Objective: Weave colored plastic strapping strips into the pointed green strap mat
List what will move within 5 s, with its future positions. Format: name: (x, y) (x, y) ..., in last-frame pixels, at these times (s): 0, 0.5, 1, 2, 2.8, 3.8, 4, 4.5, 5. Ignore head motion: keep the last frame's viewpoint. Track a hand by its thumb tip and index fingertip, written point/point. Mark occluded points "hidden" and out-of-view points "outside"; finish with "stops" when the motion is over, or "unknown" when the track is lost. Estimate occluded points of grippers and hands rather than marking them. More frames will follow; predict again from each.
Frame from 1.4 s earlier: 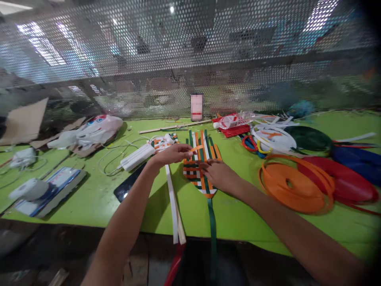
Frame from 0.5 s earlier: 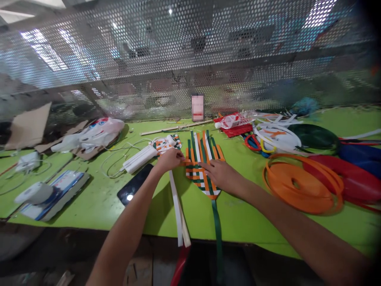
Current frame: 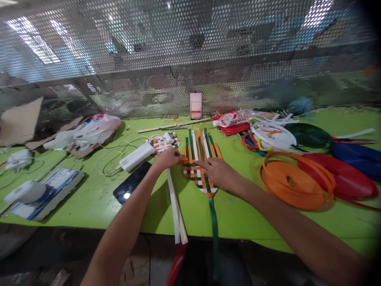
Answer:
short orange strapping strip: (190, 163) (191, 162) (192, 162) (194, 162) (199, 160) stops
left hand: (176, 159)/(180, 159) (179, 161)/(180, 162) (184, 159)/(185, 160) (186, 157)/(188, 159) (188, 158)/(190, 157) (188, 159)/(186, 159) (187, 158)/(185, 159) (186, 156)/(186, 159) (186, 157)/(189, 159)
right hand: (204, 169)/(196, 162) (204, 170)/(196, 162) (204, 170)/(198, 162) (203, 169)/(199, 163) (204, 167)/(203, 156) (204, 166)/(202, 153) (204, 166)/(202, 152) (205, 165)/(201, 157) (206, 165)/(204, 158)

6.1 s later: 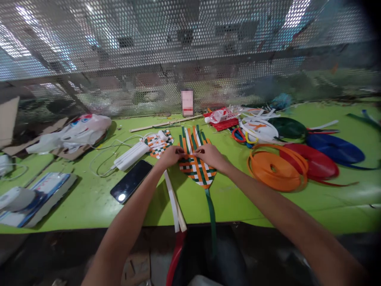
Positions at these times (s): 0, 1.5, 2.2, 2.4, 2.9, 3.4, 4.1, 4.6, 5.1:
left hand: (186, 154)/(184, 156) (179, 155)/(183, 153) (180, 156)/(182, 155) (180, 156)/(181, 155) (180, 156)/(177, 149) (179, 157)/(176, 155) (180, 157)/(180, 155) (191, 153)/(196, 152) (189, 150)/(194, 149)
right hand: (193, 153)/(194, 154) (202, 148)/(202, 148) (204, 148)/(201, 147) (204, 148)/(201, 146) (205, 148)/(201, 146) (204, 148)/(202, 146) (198, 153)/(205, 150) (203, 153)/(205, 148) (203, 151)/(206, 150)

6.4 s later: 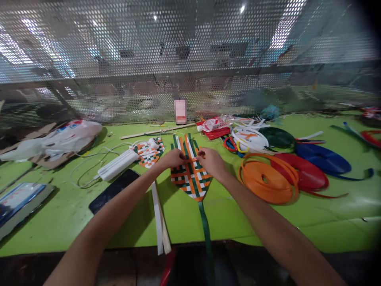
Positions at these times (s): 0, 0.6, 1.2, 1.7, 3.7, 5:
scissors with red and yellow handles: (232, 144) (231, 143) (245, 141) (209, 189) hidden (227, 149)
right hand: (198, 157)/(198, 157) (230, 144)/(237, 142) (233, 137)/(230, 146) (206, 179)/(207, 199) (209, 148)/(207, 147) (192, 164)/(191, 163)

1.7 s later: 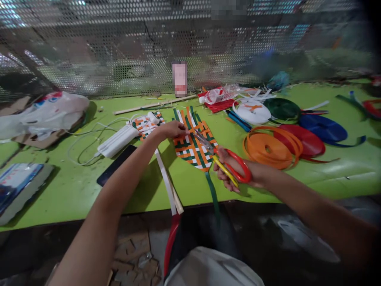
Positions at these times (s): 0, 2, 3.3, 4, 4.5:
scissors with red and yellow handles: (221, 158) hidden (236, 120) stops
right hand: (217, 149)/(215, 168) (214, 120)/(212, 120) (197, 138)/(195, 137) (198, 140)/(195, 138) (200, 136)/(196, 137)

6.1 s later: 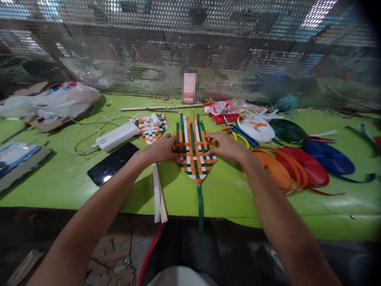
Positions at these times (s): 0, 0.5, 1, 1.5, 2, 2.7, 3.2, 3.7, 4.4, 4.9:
left hand: (179, 160)/(176, 147) (182, 157)/(177, 144) (188, 163)/(184, 147) (175, 141)/(180, 138) (177, 143)/(177, 143) (178, 146)/(176, 146) (174, 146)/(174, 145) (173, 145)/(174, 145) (178, 146)/(176, 146) (210, 154)/(207, 151)
right hand: (208, 153)/(203, 138) (207, 154)/(205, 141) (206, 157)/(204, 149) (206, 157)/(204, 149) (205, 156)/(203, 149) (206, 157)/(203, 148) (205, 157)/(203, 148) (204, 141)/(202, 144) (212, 146)/(216, 147) (213, 145)/(214, 146)

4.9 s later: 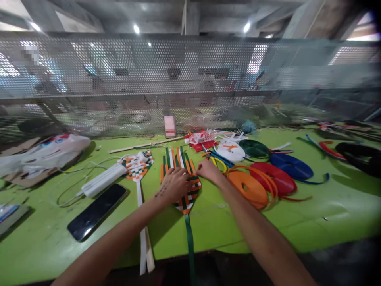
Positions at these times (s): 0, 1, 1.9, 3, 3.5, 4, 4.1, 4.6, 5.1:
left hand: (192, 183)/(190, 180) (201, 188)/(199, 181) stops

